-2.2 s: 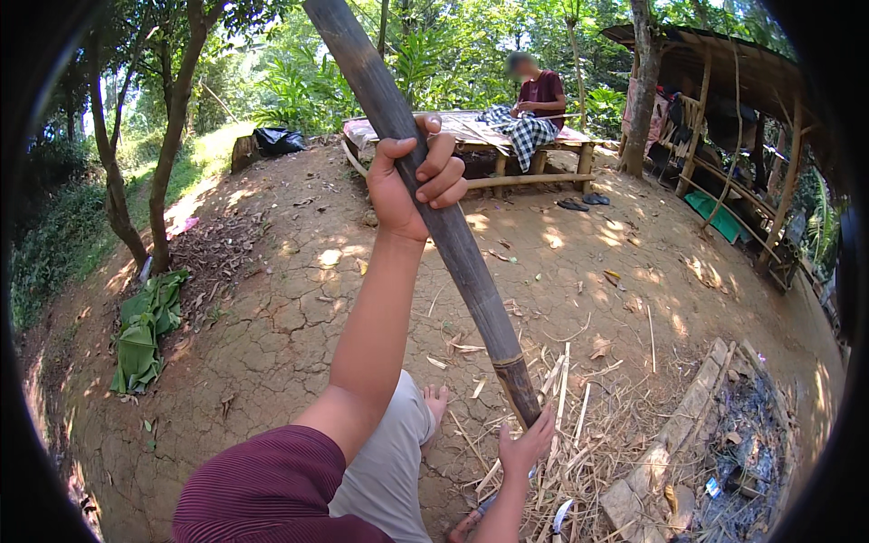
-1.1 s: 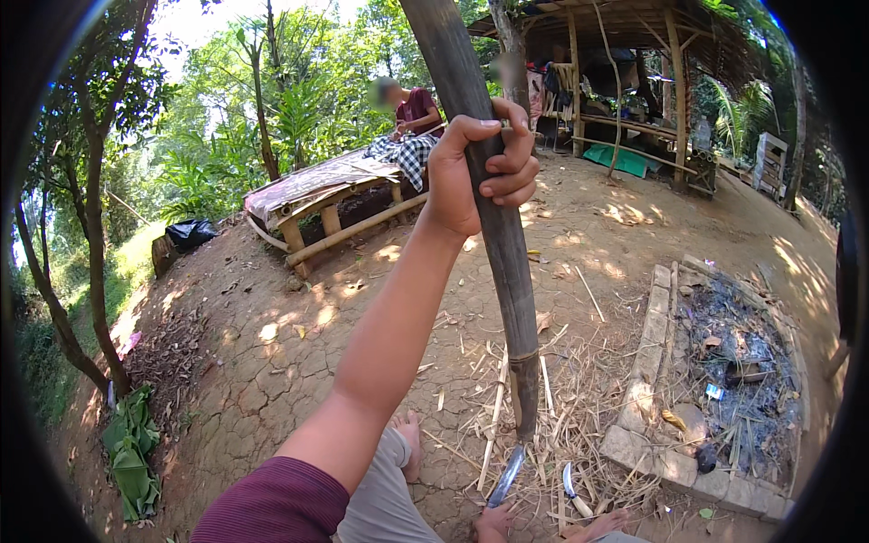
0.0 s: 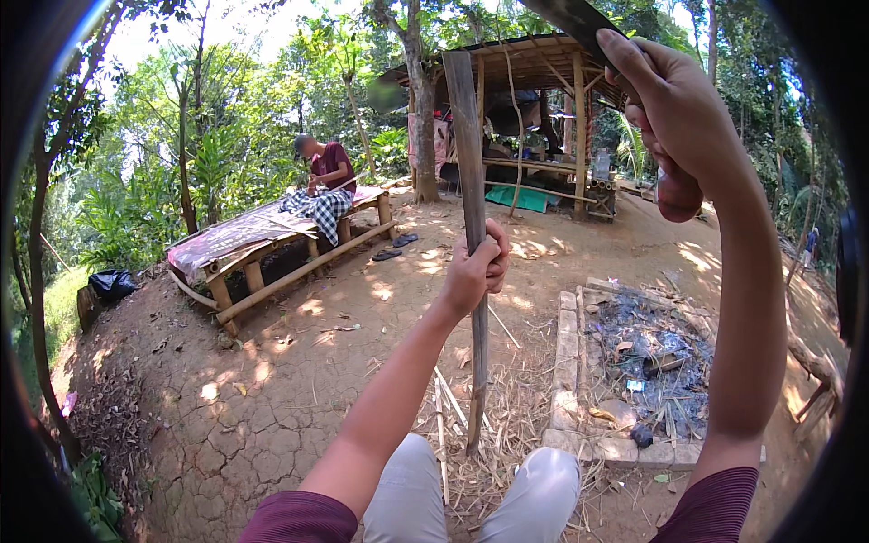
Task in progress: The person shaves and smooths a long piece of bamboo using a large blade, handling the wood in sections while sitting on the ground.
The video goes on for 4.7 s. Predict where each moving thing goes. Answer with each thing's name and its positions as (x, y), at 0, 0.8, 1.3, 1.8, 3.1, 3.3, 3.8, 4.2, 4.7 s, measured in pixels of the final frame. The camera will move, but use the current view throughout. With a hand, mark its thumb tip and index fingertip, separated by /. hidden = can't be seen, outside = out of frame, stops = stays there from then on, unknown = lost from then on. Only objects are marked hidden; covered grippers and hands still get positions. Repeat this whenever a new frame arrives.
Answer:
long dark bamboo slat: (477, 244) (488, 227) (518, 210) (531, 214) (549, 217) (525, 207) (507, 199) (466, 147) (501, 135)
machete with red-tipped handle: (587, 24) (522, 40) (548, 52) (566, 62) (570, 55) (560, 55) (552, 73) (493, 67) (504, 45)
left hand: (500, 244)/(500, 251) (513, 251)/(514, 256) (475, 173)/(453, 149) (499, 20)/(493, 12) (490, 42)/(486, 37) (483, 44)/(480, 39) (476, 81)/(474, 76) (455, 88)/(457, 88) (467, 74)/(465, 82)
right hand: (601, 45)/(618, 88) (565, 59)/(603, 93) (579, 73)/(612, 96) (593, 85)/(635, 102) (605, 85)/(632, 95) (608, 80)/(631, 85) (574, 70)/(600, 94) (523, 87)/(533, 93) (550, 100)/(571, 104)

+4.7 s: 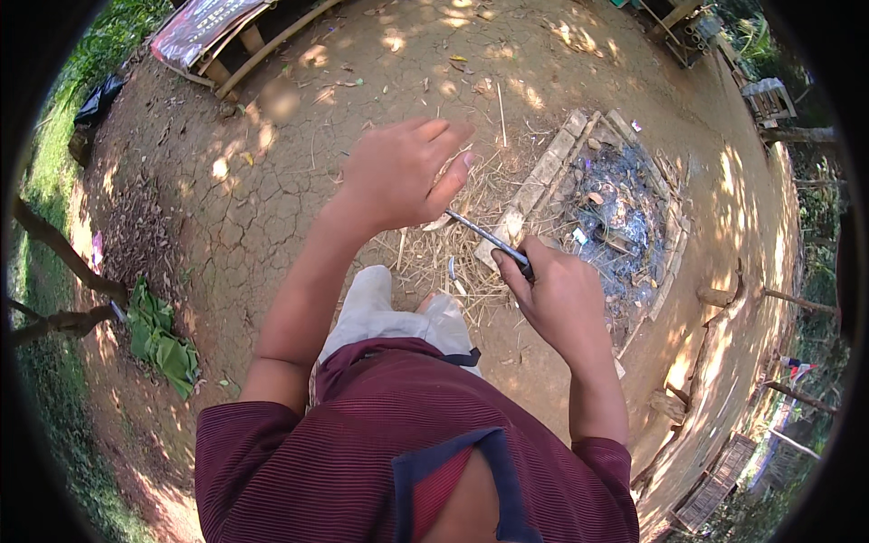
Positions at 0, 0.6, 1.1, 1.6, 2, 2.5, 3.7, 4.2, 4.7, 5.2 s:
long dark bamboo slat: (474, 207) (511, 245) (503, 239) (480, 222) (482, 218) (481, 218) (432, 210) (455, 205) (449, 196) (467, 215)
machete with red-tipped handle: (486, 235) (486, 225) (484, 225) (468, 222) (466, 216) (469, 219) (444, 205) (484, 203) (485, 197) (483, 207)
left hand: (461, 155)/(469, 130) (552, 133)/(570, 85) (548, 160)/(580, 126) (536, 168)/(564, 120) (529, 137)/(564, 100) (545, 126)/(577, 82) (528, 81)/(552, 33) (586, 78)/(621, 9) (576, 76)/(601, 23) (549, 117)/(569, 88)
right hand: (508, 262)/(531, 266) (506, 287)/(519, 290) (495, 273)/(506, 286) (472, 259)/(485, 270) (474, 250)/(488, 255) (479, 247)/(489, 262) (459, 250)/(477, 269) (487, 246)/(499, 268) (488, 242)/(499, 265) (496, 244)/(509, 266)

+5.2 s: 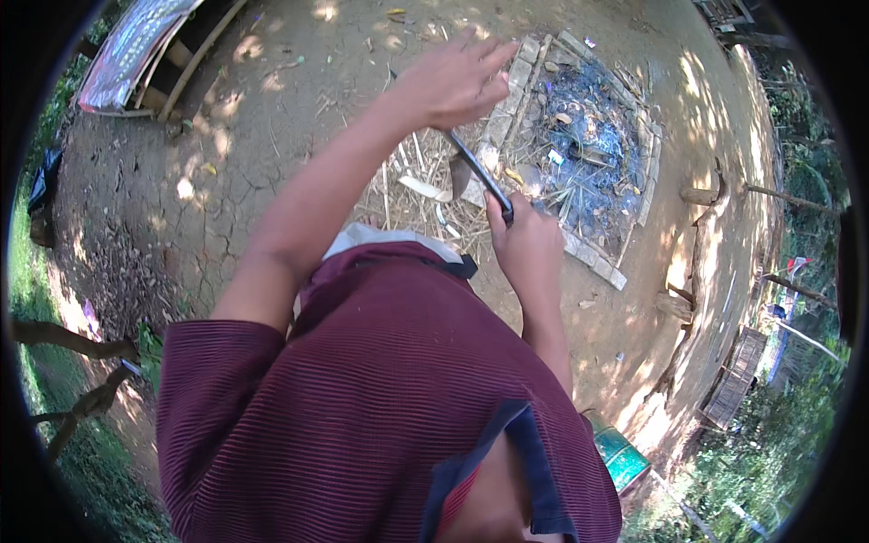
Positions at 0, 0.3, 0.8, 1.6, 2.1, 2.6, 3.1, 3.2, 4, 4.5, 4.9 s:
long dark bamboo slat: (459, 174) (456, 156) (466, 183) (437, 130) (428, 126) (429, 121) (457, 124) (458, 130) (458, 151) (446, 156) (438, 158)
machete with red-tipped handle: (472, 163) (495, 158) (507, 198) (463, 89) (453, 92) (446, 85) (476, 102) (478, 108) (483, 134) (484, 156) (490, 169)
left hand: (522, 70)/(534, 37) (574, 101)/(581, 45) (548, 132)/(531, 103) (440, 120)/(439, 102) (427, 120)/(427, 119) (429, 118)/(424, 121) (431, 58)/(442, 45) outside (554, 62)/(563, 35) (542, 72)/(556, 38) (521, 116)/(521, 85)
right hand: (493, 195)/(510, 212) (500, 201)/(510, 220) (514, 242)/(524, 258) (469, 141)/(477, 165) (457, 145)/(460, 172) (457, 140)/(472, 155) (484, 158)/(495, 175) (488, 166)/(498, 182) (492, 189)/(506, 203) (494, 201)/(507, 215) (492, 202)/(503, 217)

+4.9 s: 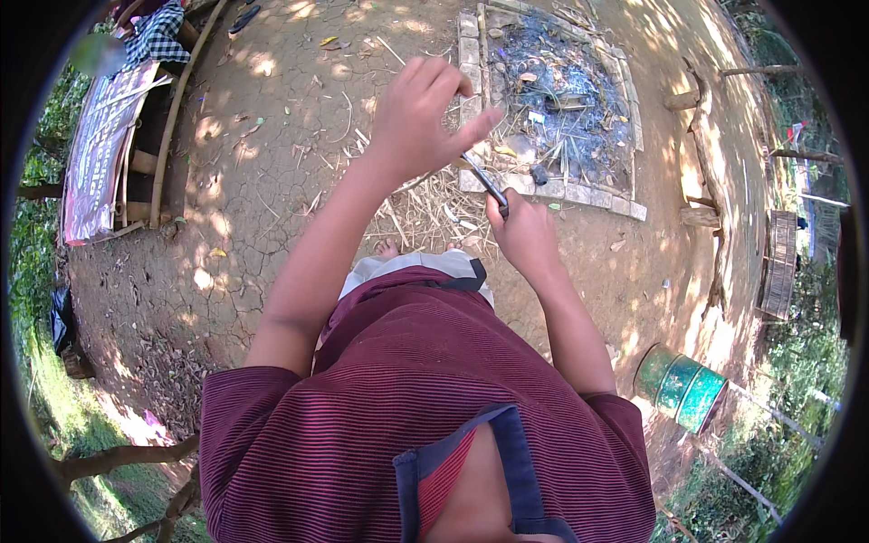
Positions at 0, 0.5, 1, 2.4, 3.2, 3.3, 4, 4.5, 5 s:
long dark bamboo slat: (424, 179) (425, 145) (412, 149) (450, 164) (383, 176) (373, 174) (388, 169) (437, 180) (436, 223)
machete with red-tipped handle: (475, 170) (422, 144) (418, 141) (489, 149) (509, 137) (504, 119) (547, 111) (526, 81) (439, 153)
left hand: (484, 114)/(470, 83) (427, 160)/(422, 154) (406, 137)/(405, 136) (437, 201)/(400, 138) (383, 190)/(361, 187) (377, 185)/(354, 182) (380, 172)/(369, 225) (428, 187)/(408, 231) (426, 209)/(425, 254)
right hand: (490, 201)/(506, 210) (461, 194)/(474, 206) (444, 187)/(459, 201) (501, 213)/(505, 239) (528, 202)/(536, 208) (518, 193)/(525, 206) (498, 152)/(506, 152) (512, 134)/(523, 138) (474, 170)/(480, 161)

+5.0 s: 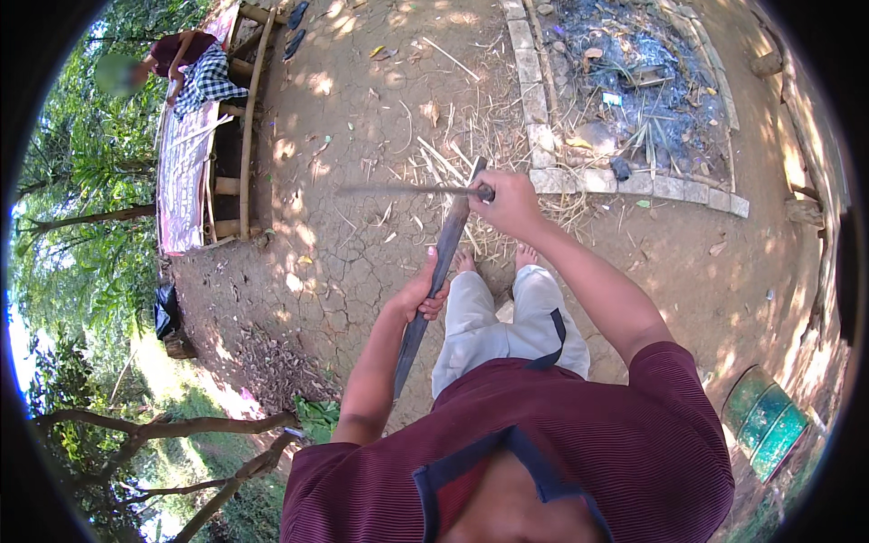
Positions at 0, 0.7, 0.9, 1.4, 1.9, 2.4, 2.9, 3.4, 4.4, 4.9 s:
long dark bamboo slat: (441, 261) (447, 203) (456, 218) (464, 237) (456, 216) (458, 218) (463, 228) (460, 238) stops
machete with red-tipped handle: (428, 189) (486, 161) (508, 168) (516, 166) (487, 190) (528, 162) (468, 233) (471, 230) (467, 225) (456, 247)
thin dark bamboo strip: hidden (463, 183) (475, 183) (498, 188) (470, 222) (506, 157) stops
left hand: (429, 247)/(430, 294) (445, 199)/(449, 222) (454, 204)/(459, 224) (447, 261)/(442, 262) (456, 227)/(456, 239) (455, 229)/(456, 242) (461, 237)/(463, 249) (456, 252)/(457, 265) stops
right hand: (475, 200)/(479, 189) (477, 189)/(482, 188) (488, 188)/(495, 186) (498, 184)/(507, 182) (480, 216)/(487, 213) (517, 183)/(523, 181) (486, 240)/(492, 236) (490, 237)/(494, 232) (485, 235)/(491, 232) (480, 243)/(483, 238)

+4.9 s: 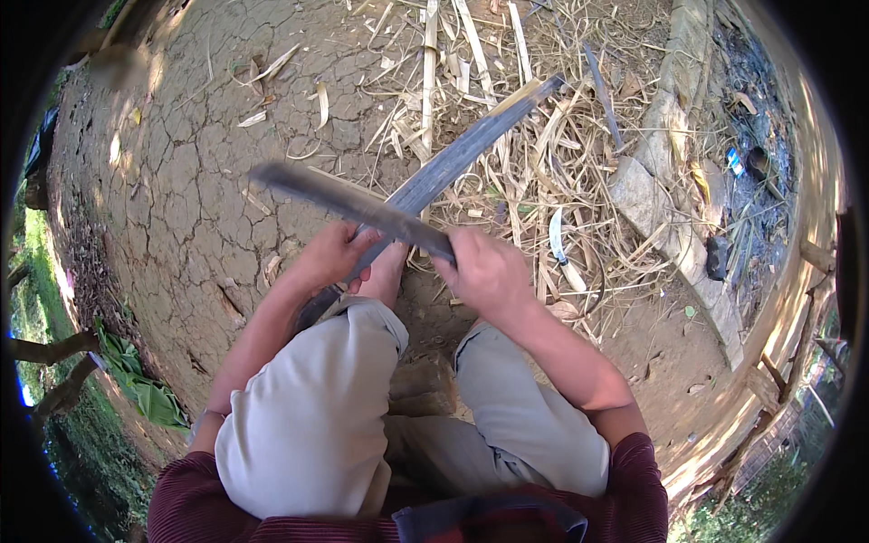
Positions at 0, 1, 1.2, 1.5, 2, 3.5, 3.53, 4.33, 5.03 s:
long dark bamboo slat: (410, 200) (353, 212) (289, 199) (199, 186) (240, 233) (272, 228) (271, 223) (302, 227) (297, 244)
machete with red-tipped handle: (380, 217) (338, 186) (275, 149) (238, 52) (349, 43) (458, 132) (452, 133) (361, 202) (408, 165)
left hand: (383, 229)/(373, 261) (338, 231)/(307, 221) (303, 221)/(234, 191) (261, 540)/(228, 415) unknown
right hand: (449, 244)/(467, 236) (398, 218)/(393, 160) (356, 197)/(358, 127) (336, 162)/(348, 71) (394, 174)/(419, 83) (470, 218)/(490, 227) (468, 222)/(488, 231) (452, 260)/(471, 245) (473, 251)/(483, 248)

